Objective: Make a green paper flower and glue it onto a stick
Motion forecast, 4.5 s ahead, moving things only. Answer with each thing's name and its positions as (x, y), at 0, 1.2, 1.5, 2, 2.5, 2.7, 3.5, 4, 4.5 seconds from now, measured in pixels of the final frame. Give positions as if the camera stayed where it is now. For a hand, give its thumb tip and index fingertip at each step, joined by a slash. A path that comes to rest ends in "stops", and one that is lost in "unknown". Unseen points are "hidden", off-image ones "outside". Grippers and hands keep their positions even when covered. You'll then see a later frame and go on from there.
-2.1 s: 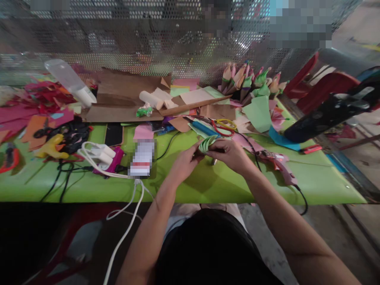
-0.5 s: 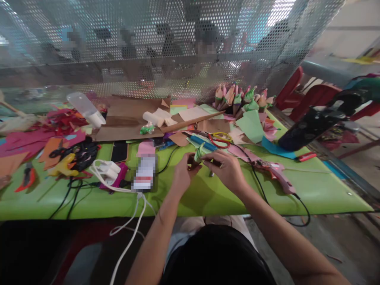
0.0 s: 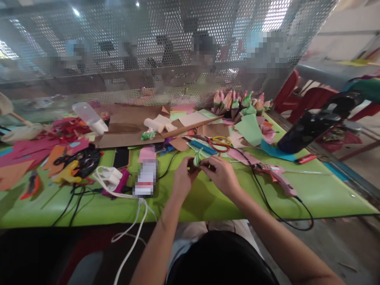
left hand: (199, 169)/(195, 160) (201, 168)/(192, 161) (202, 170)/(196, 162) (204, 171)/(200, 163) (197, 165)/(199, 162) (199, 165)/(202, 162) (202, 165)/(205, 163) stops
right hand: (202, 167)/(199, 169) (207, 166)/(202, 167) (209, 164)/(204, 164) (208, 165)/(205, 167) (207, 166)/(204, 168) (206, 166)/(203, 169) stops

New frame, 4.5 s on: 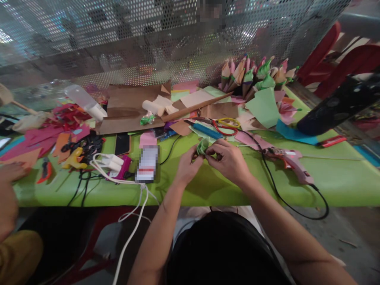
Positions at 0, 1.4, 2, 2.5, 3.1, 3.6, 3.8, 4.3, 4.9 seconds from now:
green paper flower: (202, 147) (204, 147) (204, 147) (198, 145) (190, 145) (192, 146) stops
left hand: (204, 157)/(207, 149) (204, 155)/(208, 151) (204, 155)/(206, 154) (203, 155)/(199, 144) (203, 156)/(194, 144) stops
right hand: (208, 155)/(205, 159) (210, 155)/(208, 158) (210, 156)/(208, 159) (213, 153)/(211, 151) (208, 155)/(204, 154) (208, 155)/(201, 156) (206, 156)/(198, 155) (208, 154)/(201, 154) (283, 159)/(281, 156)

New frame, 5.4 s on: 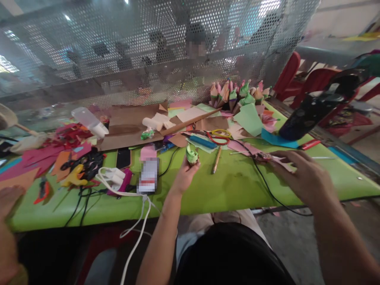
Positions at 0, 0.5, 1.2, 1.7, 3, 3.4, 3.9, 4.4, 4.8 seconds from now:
thin wooden stick: (217, 160) (217, 160) (216, 162) (222, 150) (216, 148) (212, 149) (216, 146) (211, 152) (212, 150)
right hand: (271, 161)/(269, 156) (281, 161)/(281, 156) (214, 166)/(215, 168) (221, 154)/(229, 147) (213, 151)/(219, 147) (209, 150)/(216, 149) (214, 149)/(220, 150) (210, 153)/(215, 153) (211, 152)/(214, 152)

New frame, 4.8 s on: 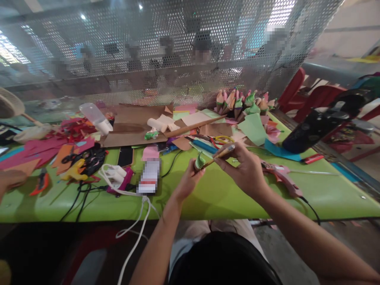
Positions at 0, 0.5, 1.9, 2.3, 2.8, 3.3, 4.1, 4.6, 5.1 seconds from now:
thin wooden stick: (218, 156) (229, 155) (220, 156) stops
left hand: (207, 170)/(203, 164) (206, 170)/(201, 164) (209, 173)/(205, 170) (199, 164)/(201, 169) stops
right hand: (217, 158)/(220, 158) (226, 152)/(228, 149) (208, 164)/(208, 165) (206, 165)/(207, 169) (206, 164)/(207, 167) (208, 164)/(208, 166) (210, 164)/(211, 166) (207, 166)/(203, 170) (209, 167)/(204, 168)

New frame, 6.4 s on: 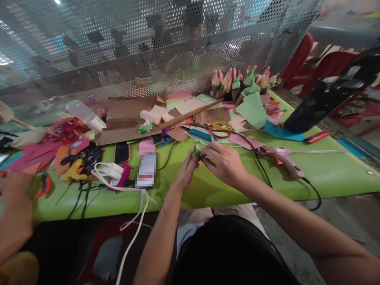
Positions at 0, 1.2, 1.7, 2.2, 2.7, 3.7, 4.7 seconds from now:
right hand: (202, 156)/(201, 160) (205, 158)/(204, 160) (207, 159)/(203, 160) (203, 159)/(201, 162) (203, 158)/(201, 163) (203, 159)/(201, 162) (249, 155)/(247, 150)

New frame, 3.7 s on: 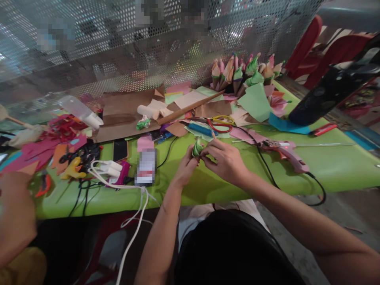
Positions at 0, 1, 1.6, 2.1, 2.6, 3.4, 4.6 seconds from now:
pink hot glue gun: (288, 151) (288, 151) (285, 150) (270, 145) (238, 149) stops
left hand: (200, 157)/(202, 147) (195, 154)/(199, 145) (200, 156)/(201, 147) (203, 157)/(202, 156) (205, 159)/(202, 158) (207, 162)/(206, 158) (205, 160)/(206, 156)
right hand: (203, 155)/(201, 158) (251, 150)/(249, 144) (286, 160)/(292, 154) (274, 161)/(269, 159) (239, 166)/(238, 168) (232, 162)/(240, 168) (232, 162)/(252, 169)

